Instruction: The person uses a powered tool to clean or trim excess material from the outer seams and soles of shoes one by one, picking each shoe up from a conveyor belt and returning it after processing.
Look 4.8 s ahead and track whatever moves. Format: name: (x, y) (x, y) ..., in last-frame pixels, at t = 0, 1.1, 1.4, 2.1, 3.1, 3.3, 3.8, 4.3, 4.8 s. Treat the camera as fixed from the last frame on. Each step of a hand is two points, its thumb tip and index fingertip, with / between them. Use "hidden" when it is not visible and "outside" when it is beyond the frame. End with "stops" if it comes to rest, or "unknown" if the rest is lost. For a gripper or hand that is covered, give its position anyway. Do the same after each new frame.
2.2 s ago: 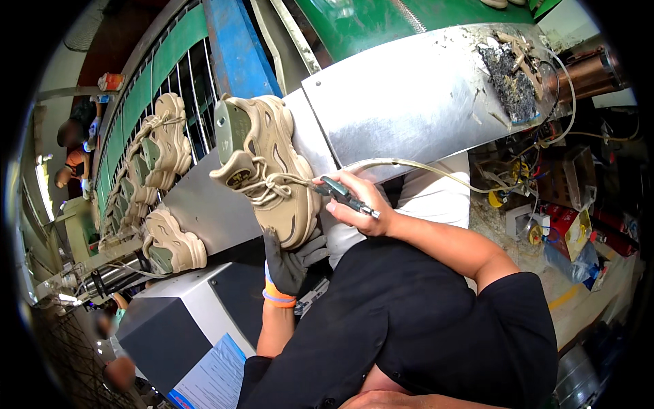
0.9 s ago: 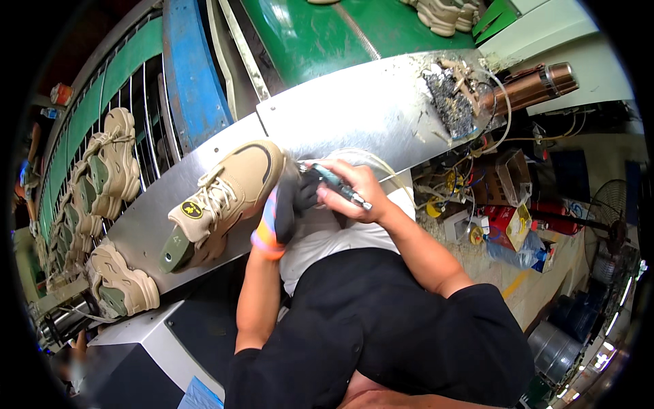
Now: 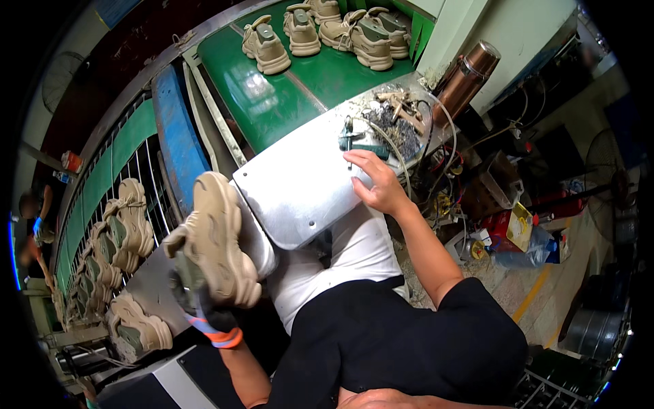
dark green pneumatic tool: (360, 145) (357, 146) (357, 146) (357, 146) (349, 140) (338, 178) (324, 212) (373, 164) (379, 163)
beige sneaker: (217, 240) (231, 33) (242, 44) stops
beige sneaker: (325, 11) outside (296, 8) (257, 248) (262, 209) (263, 207) (265, 208) (267, 179) (343, 52)
left hand: (207, 287)/(183, 275) (242, 53)/(227, 47) (235, 53)/(217, 46) (259, 265)/(240, 247) (252, 257)/(217, 222) (252, 259)/(214, 224) (252, 264)/(208, 225) (232, 220)/(194, 191) (346, 53)/(337, 35)
right hand: (358, 177)/(350, 153) outside outside (320, 234)/(311, 201) (357, 149)/(344, 125) (338, 186)/(323, 162) (319, 226)/(304, 209) (365, 174)/(362, 155) (375, 166)/(379, 148)

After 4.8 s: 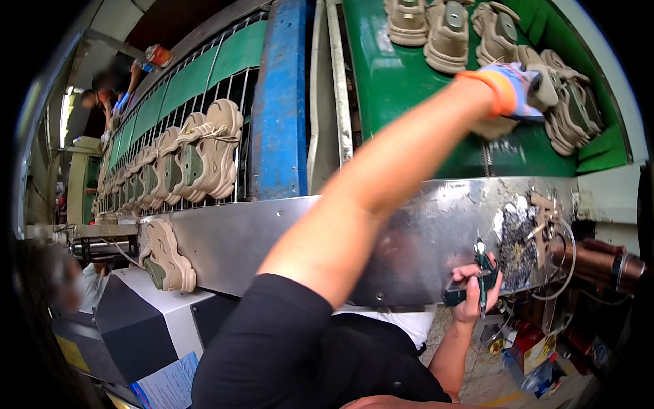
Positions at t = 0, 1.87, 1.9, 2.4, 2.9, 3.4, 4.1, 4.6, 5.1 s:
dark green pneumatic tool: (480, 276) (450, 309) (433, 314) (295, 322) (360, 287) (361, 300) (322, 288) (328, 296) (363, 315)
beige sneaker: (516, 94) (510, 121) stops
beige sneaker: (219, 148) (240, 319) (250, 320) (255, 308) (263, 267) (271, 243) (257, 254) (268, 250) (270, 267)
left hand: (527, 113)/(522, 75) (224, 290)/(173, 237) (224, 290)/(176, 236) (244, 275)/(212, 195) (226, 216)/(216, 157) (193, 185)/(210, 153) (224, 298)/(236, 283) (262, 300)/(296, 295) (302, 287)/(353, 292)
right hand: (474, 278)/(491, 252) (453, 310)/(466, 289) (434, 314)/(446, 292) (293, 315)/(265, 288) (349, 288)/(346, 262) (348, 302)/(345, 281) (311, 288)/(315, 264) (317, 300)/(314, 283) (348, 319)/(348, 300)

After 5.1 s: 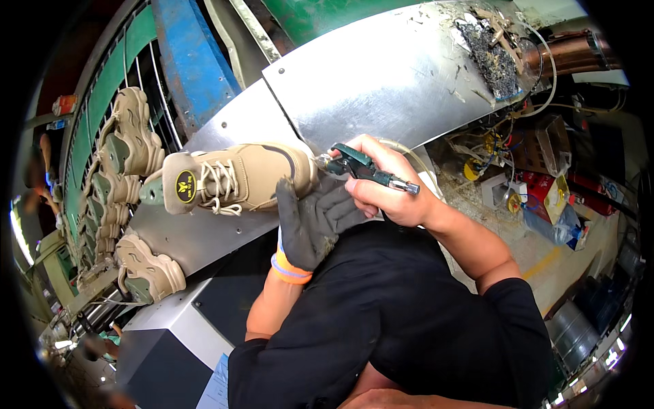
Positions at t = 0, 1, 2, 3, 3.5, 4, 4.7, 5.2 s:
dark green pneumatic tool: (366, 170) (469, 85) (464, 87) (483, 90) (463, 91) (296, 166) (339, 149) (355, 159)
beige sneaker: (230, 180) (242, 184) outside stops
beige sneaker: (133, 133) (133, 133) hidden (230, 168) (191, 230) (215, 187) (209, 148) (215, 162)
left hand: (276, 179)/(341, 168) (235, 262)/(194, 237) (195, 14)/outside (305, 184)/(327, 123) (179, 224)/(78, 181) (187, 177)/(114, 84) (128, 138)/(113, 66) (112, 170)/(122, 130)
right hand: (351, 187)/(338, 165) (464, 82)/(458, 58) (460, 90)/(458, 67) (474, 84)/(481, 67) (455, 101)/(453, 72) (292, 185)/(208, 116) (330, 164)/(310, 129) (346, 174)/(326, 147)

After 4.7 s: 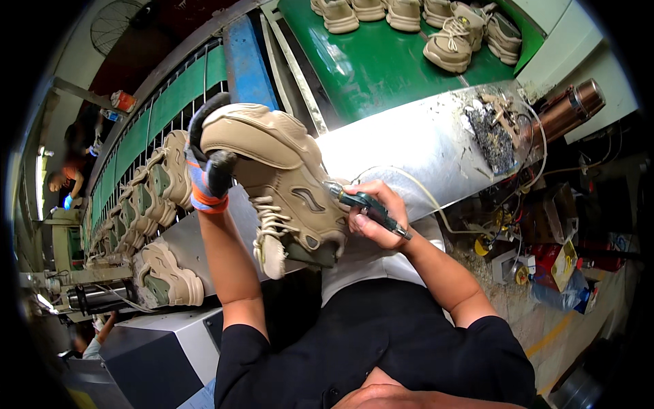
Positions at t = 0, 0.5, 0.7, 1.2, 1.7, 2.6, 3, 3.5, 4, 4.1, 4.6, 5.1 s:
dark green pneumatic tool: (366, 207) (376, 218) (363, 213) (336, 221) (361, 230) (377, 220) (471, 161) (462, 163) (471, 164) (469, 164) (470, 164) (465, 160)
beige sneaker: (281, 184) (262, 204) (251, 216) (270, 234) (288, 206) (288, 209) (282, 207) (368, 76) (412, 43) stops
beige sneaker: (176, 169) (176, 169) (176, 169) (176, 169) (176, 169) (176, 169) (176, 169) (176, 169) (176, 169) (176, 169) (201, 152) (267, 203)
left hand: (227, 156)/(216, 99) (180, 178)/(192, 152) (187, 222)/(193, 208) (253, 291)/(271, 283) (292, 259)/(331, 261) (339, 194)/(375, 208) (238, 258)/(213, 227) (375, 62)/(355, 41) (265, 91)/(240, 72) (193, 132)/(171, 120) (189, 179)/(183, 175) (312, 234)/(327, 197)
right hand: (358, 218)/(348, 189) (368, 229)/(356, 207) (357, 224)/(346, 202) (326, 229)/(325, 207) (353, 239)/(345, 223) (372, 225)/(367, 202) (464, 159)/(463, 142) (454, 163)/(454, 147) (467, 164)/(467, 144) (464, 162)/(464, 142) (463, 158)/(463, 140) (461, 158)/(463, 140)

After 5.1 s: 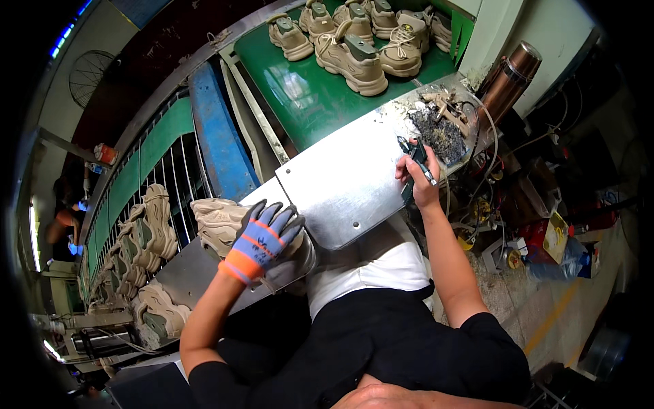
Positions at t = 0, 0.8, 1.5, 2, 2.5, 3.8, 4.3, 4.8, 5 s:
dark green pneumatic tool: (416, 162) (353, 215) (329, 228) (327, 232) (296, 242) (340, 251) (420, 158) (437, 156) (422, 153)
beige sneaker: (240, 230) (256, 221) (248, 205) (235, 236) (242, 268) (260, 240) (253, 246) (312, 129) (316, 82)
left hand: (285, 254)/(291, 218) (231, 215)/(199, 154) (192, 175)/(184, 145) (169, 231)/(177, 216) (226, 319)/(235, 307) (289, 228)/(336, 224) (209, 292)/(186, 274) (308, 139)/(281, 118) (343, 69)/(308, 55)
right hand: (411, 161)/(411, 143) (345, 231)/(333, 188) (319, 237)/(311, 213) (317, 243)/(306, 226) (287, 247)/(285, 225) (332, 256)/(329, 233) (412, 157)/(409, 141) (427, 151)/(427, 138) (420, 148)/(420, 133)

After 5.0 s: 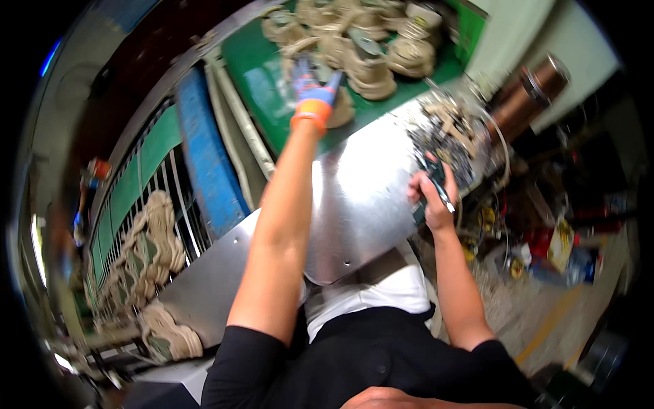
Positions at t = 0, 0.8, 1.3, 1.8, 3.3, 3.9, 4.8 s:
dark green pneumatic tool: (433, 182) (456, 178) (452, 186) (453, 179) (329, 260) (335, 258) (310, 278)
beige sneaker: (319, 87) (346, 79) (346, 79) (346, 79) (346, 79) (346, 79) hidden
beige sneaker: (160, 231) (172, 214) (234, 228) (277, 221) (239, 253) (241, 261) (254, 268)
left hand: (349, 75)/(310, 55) (161, 236)/(161, 240) (219, 267)/(202, 252) (222, 168)/(230, 168) (184, 227)/(172, 170) (166, 252)/(180, 234) (257, 311)/(284, 299)
right hand: (431, 178)/(432, 157) (449, 171)/(453, 152) (444, 181)/(448, 160) (447, 173)/(455, 155) (322, 270)/(309, 245) (325, 270)/(313, 249) (302, 289)/(297, 273)

